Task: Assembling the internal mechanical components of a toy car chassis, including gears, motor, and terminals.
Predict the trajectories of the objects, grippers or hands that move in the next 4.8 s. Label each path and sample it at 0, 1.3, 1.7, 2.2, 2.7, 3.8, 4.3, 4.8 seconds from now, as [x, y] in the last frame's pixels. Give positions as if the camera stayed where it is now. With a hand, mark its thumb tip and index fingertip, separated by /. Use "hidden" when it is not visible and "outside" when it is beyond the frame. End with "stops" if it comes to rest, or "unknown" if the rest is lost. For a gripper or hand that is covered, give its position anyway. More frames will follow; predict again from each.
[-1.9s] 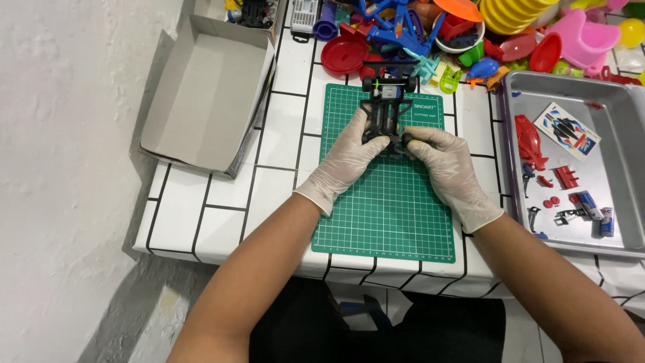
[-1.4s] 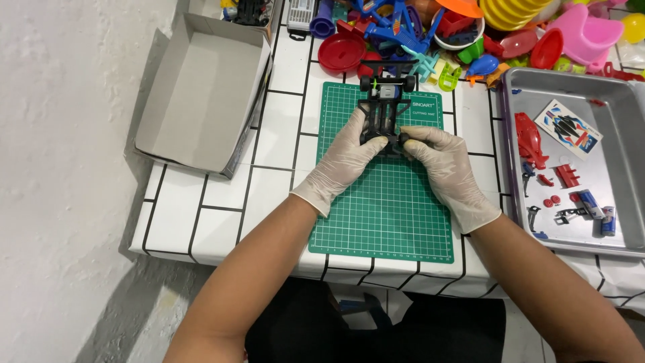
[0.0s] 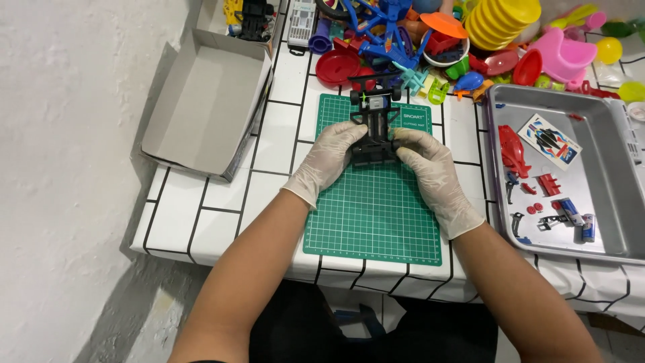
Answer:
black toy car chassis with motor: [375, 120] [378, 122] [379, 123] [376, 119] [379, 112] [384, 175] stops
left hand: [375, 126]/[373, 133] [381, 125]/[379, 121] [381, 125]/[379, 120] [378, 125]/[377, 119] [387, 133]/[379, 121] [385, 154]/[393, 143] [384, 162]/[393, 143] [384, 157]/[394, 142]
right hand: [393, 149]/[395, 133] [407, 142]/[401, 133] [405, 144]/[404, 130] [402, 153]/[415, 116] [409, 143]/[416, 114] [400, 151]/[391, 134] [391, 167]/[383, 133] [396, 164]/[389, 132]

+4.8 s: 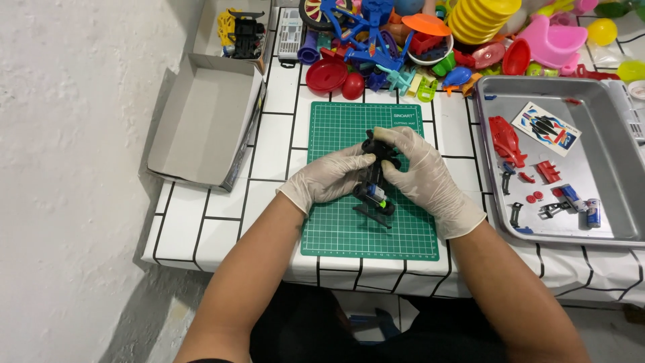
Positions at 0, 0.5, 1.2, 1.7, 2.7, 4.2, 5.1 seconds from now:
small black plastic bracket: [506, 182] [506, 182] [506, 182] [506, 182] [429, 141] [389, 154] hidden
left hand: [373, 157]/[383, 142] [372, 156]/[381, 141] [372, 155]/[382, 129] [367, 152]/[383, 132] [369, 155]/[378, 124] [367, 147]/[375, 123] [371, 155]/[374, 117]
right hand: [384, 163]/[373, 132] [395, 141]/[386, 130] [403, 142]/[399, 148] [535, 189]/[523, 181] [447, 137]/[443, 124] [379, 161]/[379, 147] [371, 154]/[374, 140]

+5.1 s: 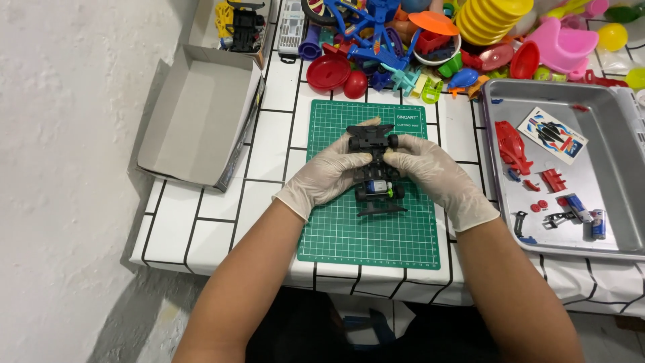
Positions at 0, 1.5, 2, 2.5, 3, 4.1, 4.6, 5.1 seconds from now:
left hand: [374, 159]/[377, 119] [372, 162]/[375, 134] [370, 157]/[367, 126] [370, 155]/[365, 124] [369, 154]/[365, 125] [354, 133]/[362, 130] stops
right hand: [373, 158]/[376, 142] [391, 139]/[390, 134] [407, 123]/[394, 143] [400, 132]/[395, 136] [402, 138]/[412, 112] [396, 140]/[398, 130] stops

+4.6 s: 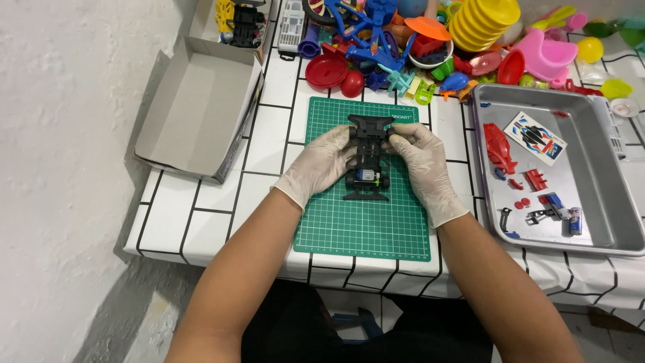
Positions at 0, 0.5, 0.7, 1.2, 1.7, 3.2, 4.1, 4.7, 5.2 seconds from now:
black toy car chassis with motor: [368, 158] [368, 160] [370, 159] [376, 162] [373, 164] [370, 160] [370, 159] [367, 165] [362, 171]
left hand: [352, 130]/[358, 129] [353, 131]/[359, 129] [354, 132]/[361, 130] [360, 144]/[365, 130] [371, 154]/[366, 128] [369, 138]/[366, 125] [368, 148]/[356, 119] [355, 150]/[341, 115] [343, 142]/[354, 124]
right hand: [390, 138]/[393, 128] [389, 138]/[393, 128] [393, 137]/[395, 126] [396, 132]/[394, 125] [394, 130]/[389, 136] [384, 143]/[386, 129] [398, 127]/[389, 132] [391, 152]/[375, 133] [381, 150]/[369, 136]

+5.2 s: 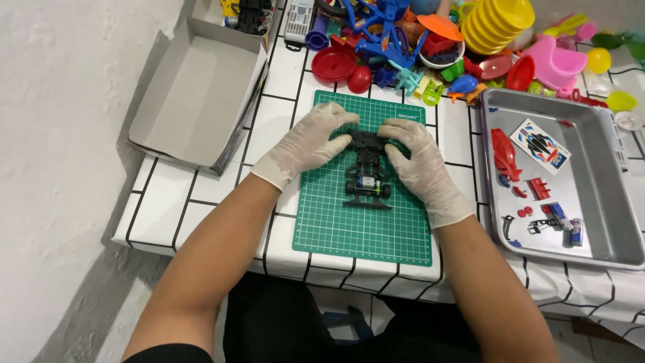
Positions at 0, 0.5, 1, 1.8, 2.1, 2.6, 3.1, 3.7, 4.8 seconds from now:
black toy car chassis with motor: [368, 168] [369, 168] [380, 155] [375, 170] stops
left hand: [349, 137]/[361, 118] [351, 151]/[370, 124] [368, 145]/[376, 127] [370, 145]/[390, 124] [368, 146]/[389, 125] [367, 147]/[386, 125] [363, 148]/[381, 123] [344, 128]/[368, 109] [346, 122]/[363, 109]
right hand: [389, 147]/[376, 132] [377, 146]/[367, 136] [377, 140]/[370, 135] [378, 154]/[377, 134] [379, 154]/[378, 136] [384, 150]/[377, 133] stops

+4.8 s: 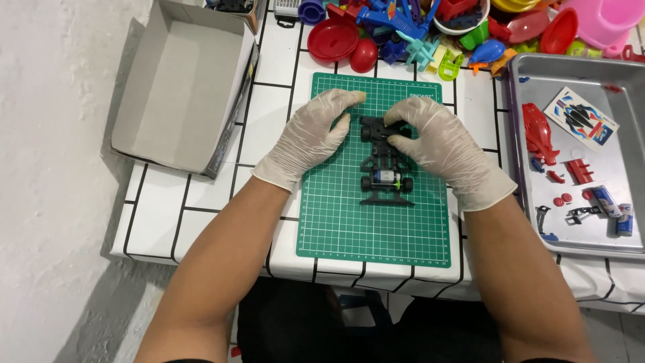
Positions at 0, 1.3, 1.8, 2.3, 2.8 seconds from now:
black toy car chassis with motor: [386, 161] [386, 161] [384, 141] [384, 142] [386, 199]
left hand: [349, 113]/[367, 97] [374, 126]/[371, 89] [372, 125]/[371, 90] [369, 120]/[368, 87] [368, 118]/[366, 85]
right hand: [392, 139]/[385, 125] [387, 152]/[385, 95] [394, 124]/[399, 81] [383, 124]/[400, 70] [376, 190]/[385, 102]

